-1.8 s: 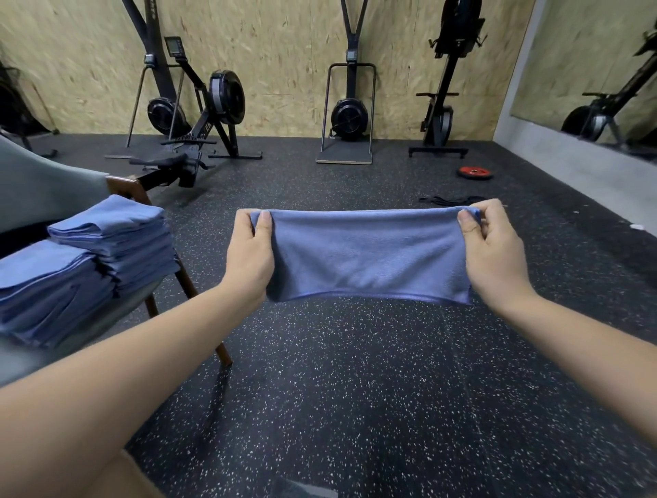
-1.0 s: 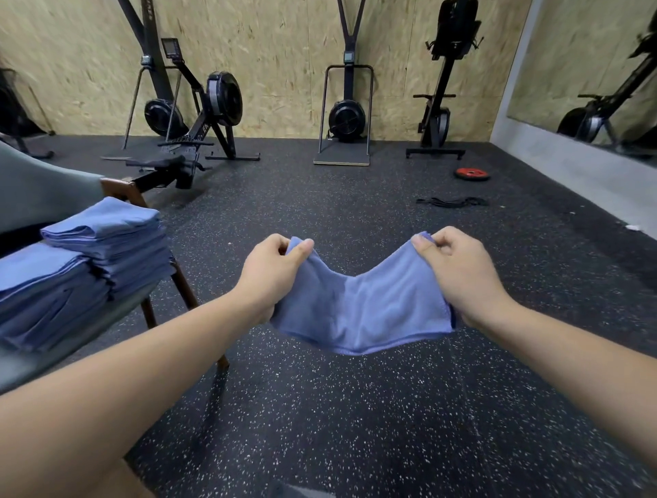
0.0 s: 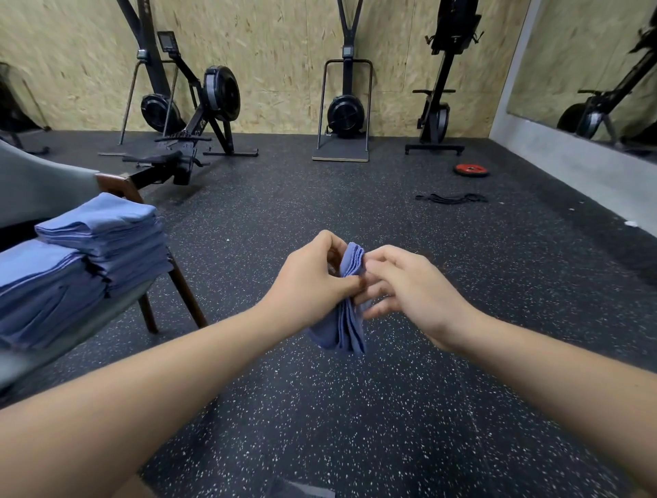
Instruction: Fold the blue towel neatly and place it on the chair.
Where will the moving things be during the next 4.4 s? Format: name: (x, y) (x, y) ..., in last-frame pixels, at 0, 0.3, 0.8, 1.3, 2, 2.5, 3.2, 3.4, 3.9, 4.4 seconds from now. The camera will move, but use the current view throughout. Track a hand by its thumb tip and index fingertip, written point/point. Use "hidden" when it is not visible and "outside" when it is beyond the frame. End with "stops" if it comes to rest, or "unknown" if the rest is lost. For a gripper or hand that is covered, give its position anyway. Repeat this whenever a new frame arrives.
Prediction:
blue towel: (344, 308) (353, 306) (379, 292) (390, 301) (408, 272) (394, 287) (385, 320) (391, 315) (400, 283) (399, 288)
left hand: (363, 279)/(349, 261) (354, 278)/(361, 263) (341, 302)/(337, 289) (343, 280)/(342, 270) (359, 317)/(351, 310) (385, 300)/(379, 283) (366, 290)/(368, 270) (367, 296)/(360, 267) (337, 286)/(320, 278) (347, 288)/(340, 262)
right hand: (371, 264)/(360, 273) (364, 295)/(376, 246) (386, 257)/(400, 265) (386, 249)/(397, 230) (426, 222)/(439, 204) (404, 247)/(410, 241) (377, 290)/(388, 278) (386, 268)/(388, 266) (410, 232)/(411, 236) (402, 241)/(402, 243)

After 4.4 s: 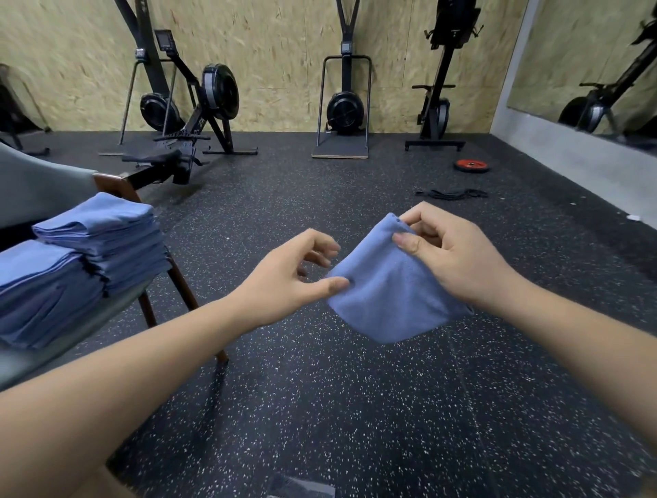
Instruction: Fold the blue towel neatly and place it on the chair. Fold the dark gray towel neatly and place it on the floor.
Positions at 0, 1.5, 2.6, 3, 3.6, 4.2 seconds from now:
blue towel: (393, 283) (15, 249) (36, 254) stops
dark gray towel: (302, 488) (302, 488) (302, 488) (302, 488) outside outside
left hand: (342, 285)/(335, 259) (26, 209)/(7, 229) (181, 266)/(178, 267) (290, 369)/(286, 368) outside (295, 469)/(296, 451)
right hand: (397, 237)/(397, 239) (71, 238)/(75, 244) (209, 302)/(210, 304) (303, 405)/(299, 402) outside (338, 449)/(338, 456)

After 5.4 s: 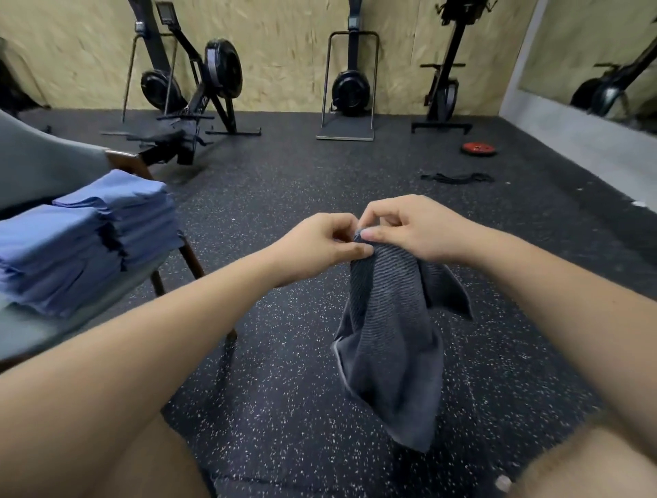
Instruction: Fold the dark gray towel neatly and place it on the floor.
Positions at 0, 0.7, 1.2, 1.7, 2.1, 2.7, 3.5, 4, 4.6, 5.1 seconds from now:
dark gray towel: (392, 334) (359, 298) (362, 307) (368, 337) (367, 312) (358, 307) (383, 279) (376, 253) (368, 304) (368, 314)
left hand: (369, 251)/(357, 248) (319, 246)/(306, 241) (305, 252)/(297, 251) (396, 295)/(362, 277) (352, 242)/(345, 249) (350, 253)/(330, 259) (286, 226)/(284, 236) (272, 160)/(273, 176) (342, 195)/(326, 208) (360, 215)/(366, 218)
right hand: (364, 233)/(365, 238) (401, 279)/(416, 272) (399, 252)/(405, 258) (391, 230)/(394, 225) (428, 249)/(401, 232) (400, 220)/(406, 245) (473, 173)/(463, 189) (484, 159)/(477, 183) (411, 199)/(421, 217) (388, 217)/(386, 221)

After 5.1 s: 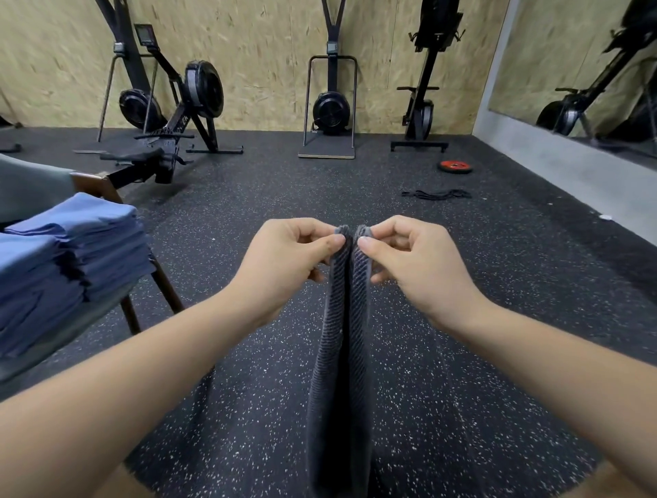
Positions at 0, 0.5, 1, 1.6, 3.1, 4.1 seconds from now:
dark gray towel: (343, 359) (333, 364) (336, 351) (342, 303) (393, 331) (364, 315)
left hand: (337, 241)/(343, 244) (344, 247)/(351, 247) (332, 232)/(339, 237) (293, 197)/(291, 212) (374, 268)/(363, 264) (322, 307)/(317, 308)
right hand: (365, 243)/(364, 246) (370, 254)/(344, 252) (357, 269)/(366, 224) (409, 212)/(402, 219) (384, 226)/(383, 235) (427, 194)/(425, 204)

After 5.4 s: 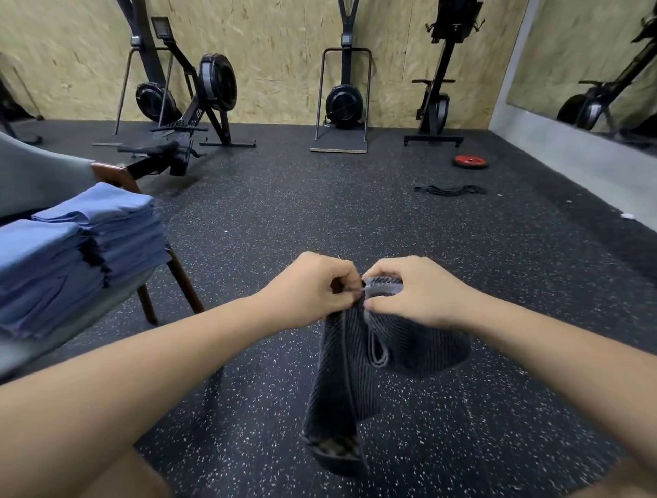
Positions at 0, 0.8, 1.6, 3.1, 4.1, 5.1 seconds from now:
dark gray towel: (364, 354) (368, 321) (384, 306) (346, 353) (354, 350) (347, 335)
left hand: (351, 296)/(353, 294) (339, 302)/(332, 297) (272, 288)/(270, 291) (347, 283)/(341, 273) (341, 287)/(352, 279) (358, 273)/(352, 264)
right hand: (363, 305)/(364, 288) (397, 262)/(408, 269) (444, 267)/(458, 277) (368, 281)/(365, 271) (356, 293)/(362, 287) (365, 273)/(371, 274)

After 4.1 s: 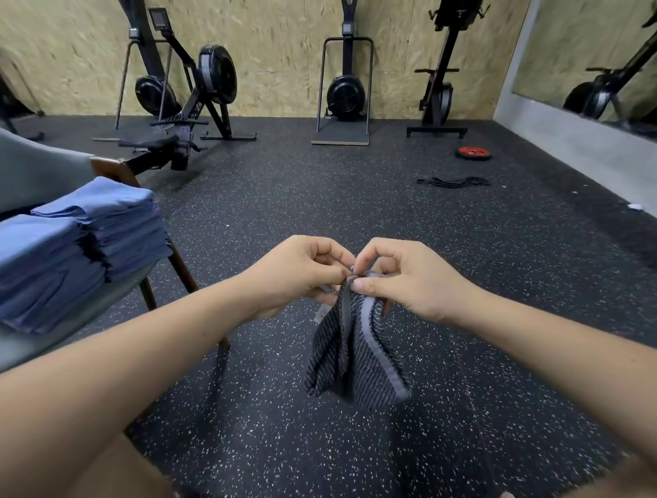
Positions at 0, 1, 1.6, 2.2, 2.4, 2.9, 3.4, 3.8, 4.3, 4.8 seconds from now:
dark gray towel: (355, 344) (348, 329) (341, 324) (342, 327) (352, 323) (388, 294) (379, 300) (378, 296) (396, 305) (401, 302)
left hand: (342, 280)/(353, 272) (359, 266)/(353, 256) (354, 259)/(355, 249) (351, 260)/(364, 249) (351, 267)/(365, 244) (331, 291)/(334, 280) (309, 258)/(304, 247) (317, 248)/(308, 245) (340, 262)/(336, 252) (338, 275)/(338, 258)
right hand: (357, 286)/(363, 280) (366, 265)/(372, 266) (376, 275)/(367, 260) (374, 265)/(371, 246) (375, 262)/(377, 266) (407, 232)/(410, 236) (402, 235)/(406, 239) (401, 233)/(408, 237) (397, 235)/(401, 236) (405, 229)/(408, 231)

